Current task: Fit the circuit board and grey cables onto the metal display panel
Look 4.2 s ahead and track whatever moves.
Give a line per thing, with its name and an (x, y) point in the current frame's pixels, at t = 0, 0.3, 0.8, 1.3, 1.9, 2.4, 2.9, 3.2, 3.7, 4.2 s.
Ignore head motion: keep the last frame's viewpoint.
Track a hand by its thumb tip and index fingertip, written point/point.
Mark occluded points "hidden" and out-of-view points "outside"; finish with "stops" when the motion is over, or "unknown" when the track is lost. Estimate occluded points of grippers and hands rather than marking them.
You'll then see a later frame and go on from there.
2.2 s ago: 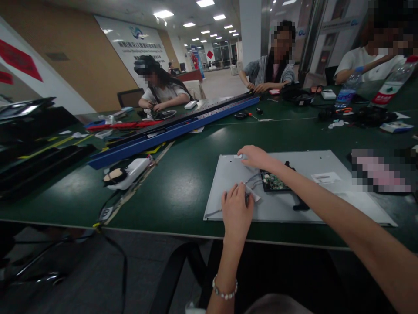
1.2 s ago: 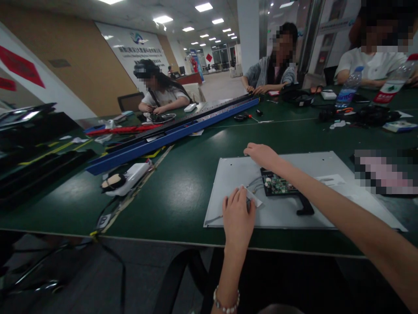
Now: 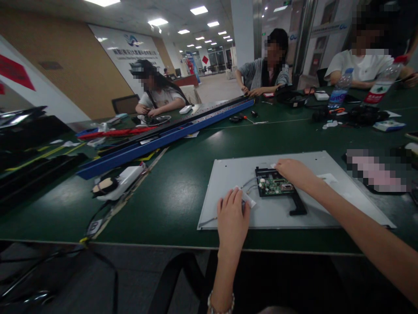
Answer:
grey metal display panel: (282, 189) (282, 189) (282, 189) (282, 189) (279, 188) (248, 183) (216, 177) (206, 176) stops
circuit board in black bracket: (275, 184) (275, 184) (275, 184) (275, 184) (273, 182) (246, 178) (211, 174) (201, 174) (200, 175) (193, 161)
grey cables: (247, 188) (247, 188) (247, 188) (247, 188) (244, 189) (206, 196) (175, 189) (164, 188) (161, 188) (160, 178)
left hand: (245, 203)/(244, 194) (245, 204)/(244, 192) (245, 204)/(244, 190) (246, 203)/(242, 187) (242, 200)/(236, 183) (241, 200)/(235, 185) (241, 202)/(237, 187) (241, 203)/(237, 188) (212, 192)/(201, 176) (204, 167)/(192, 159)
right hand: (282, 170)/(279, 171) (278, 170)/(277, 171) (279, 168)/(276, 172) (280, 167)/(276, 165) (323, 205)/(310, 183) (282, 197)/(276, 178) (239, 190)/(240, 174) (227, 187)/(229, 173) (222, 188)/(225, 174) (221, 187)/(225, 174)

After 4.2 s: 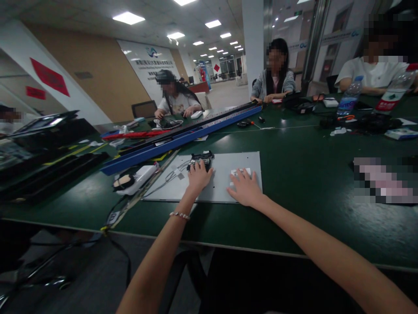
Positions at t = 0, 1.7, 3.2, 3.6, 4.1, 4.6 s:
grey metal display panel: (211, 176) (211, 176) (218, 178) (224, 178) (229, 179) (235, 179)
circuit board in black bracket: (201, 162) (203, 160) (206, 163) (212, 163) (216, 164) (220, 164)
grey cables: (172, 176) (170, 175) (185, 168) (190, 170) (192, 173) (192, 176)
left hand: (211, 168)/(201, 160) (198, 151)/(199, 147) (178, 163)/(172, 165) (182, 165)/(177, 167) (191, 161)/(185, 164) (192, 158)/(190, 160)
right hand: (227, 188)/(231, 175) (227, 187)/(230, 175) (275, 147)/(270, 147) (272, 149)/(272, 147) (275, 152)/(277, 147) (281, 150)/(282, 146)

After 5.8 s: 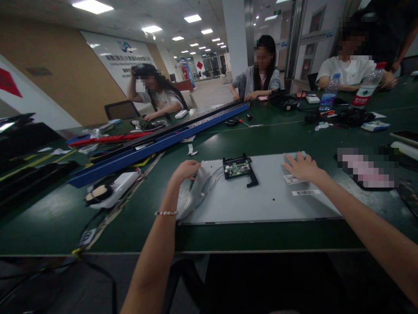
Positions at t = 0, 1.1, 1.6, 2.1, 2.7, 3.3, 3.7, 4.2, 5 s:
grey metal display panel: (253, 188) (273, 190) stops
circuit board in black bracket: (238, 169) (241, 169) (243, 170) (250, 172) (262, 180) (263, 180) (266, 183) stops
grey cables: (207, 186) (208, 191) (208, 191) (214, 196) (222, 200) (223, 201) (223, 202) (227, 199) (227, 199)
left hand: (201, 167)/(201, 168) (227, 172)/(223, 156) (231, 178)/(227, 155) (239, 182)/(237, 158) (250, 192)/(250, 164) (250, 194)/(250, 164) (251, 197)/(252, 166) (230, 167)/(231, 156) (203, 158)/(200, 159)
right hand: (284, 163)/(287, 156) (289, 164)/(292, 157) (292, 165)/(294, 157) unknown

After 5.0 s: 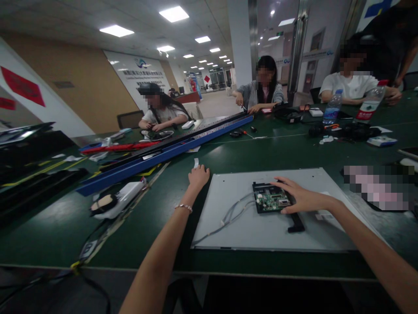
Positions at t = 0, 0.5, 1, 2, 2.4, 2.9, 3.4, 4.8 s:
short white tape strip: (194, 150) (194, 150) (194, 150) (196, 150) (220, 159) (273, 179) hidden (272, 180)
left hand: (209, 168)/(205, 170) (208, 171)/(203, 173) (199, 168)/(200, 168) (196, 160)/(199, 160) (232, 165)/(236, 166) (282, 177)/(287, 177) (278, 180)/(284, 180) (279, 202)/(272, 184)
right hand: (283, 212)/(271, 183) (283, 212)/(271, 184) (284, 212)/(271, 183) (284, 212)/(271, 185) (283, 208)/(272, 182) (281, 183)/(278, 176) (281, 181)/(281, 179) (279, 183)/(274, 182)

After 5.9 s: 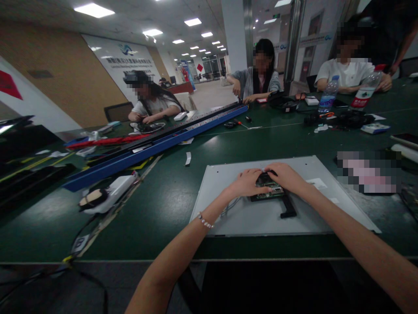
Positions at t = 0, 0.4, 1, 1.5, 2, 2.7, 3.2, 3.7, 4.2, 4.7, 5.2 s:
white tape strip: (188, 158) (188, 158) (188, 158) (188, 158) (189, 157) (200, 150) (228, 179) (227, 180) (238, 191) (236, 192) (242, 198)
left hand: (272, 192)/(265, 173) (272, 191)/(265, 173) (259, 175)/(259, 165) (190, 161)/(188, 154) (191, 163)/(190, 159) (193, 152)/(198, 147) (235, 177)/(242, 177) (234, 179)/(239, 180) (227, 181)/(239, 178) (242, 201)/(245, 201) (240, 202)/(241, 201)
right hand: (270, 173)/(263, 173) (269, 173)/(263, 174) (266, 170)/(262, 167) (269, 166)/(264, 165) (270, 164)/(265, 165) (272, 163)/(267, 157) (259, 186)/(251, 182) (257, 187)/(251, 190) (251, 196)/(244, 200) (250, 200)/(244, 205) (251, 208)/(247, 213)

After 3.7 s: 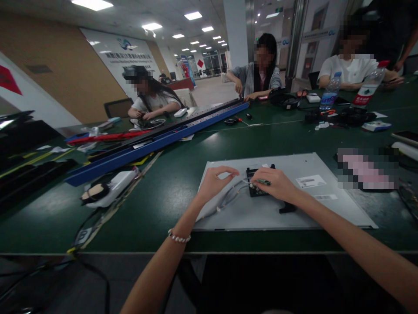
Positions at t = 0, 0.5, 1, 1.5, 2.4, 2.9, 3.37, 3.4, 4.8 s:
grey metal display panel: (271, 190) (271, 190) (271, 190) (271, 190) (270, 190) (250, 188) (224, 184) (224, 184) (217, 182)
circuit board in black bracket: (265, 183) (265, 183) (265, 183) (265, 183) (265, 184) (245, 182) (220, 178) (219, 178) (202, 167)
grey cables: (227, 197) (227, 197) (227, 197) (227, 197) (206, 217) (198, 206) (182, 196) (180, 196) (180, 176)
white tape strip: (226, 175) (237, 186) (236, 187) (241, 193) (194, 188) (194, 188) (194, 188) (194, 188) (175, 167)
left hand: (234, 175)/(239, 176) (227, 176)/(239, 174) (241, 197)/(244, 197) (239, 197)/(240, 196) (234, 192)/(238, 187) (228, 193)/(234, 189) (229, 194)/(236, 191) (229, 194)/(236, 191) (180, 174)/(177, 167)
right hand: (256, 183)/(250, 185) (250, 192)/(243, 196) (249, 196)/(243, 200) (250, 204)/(246, 208) (306, 200)/(295, 180) (279, 199)/(273, 179) (248, 192)/(248, 175) (246, 192)/(246, 175) (238, 190)/(238, 174)

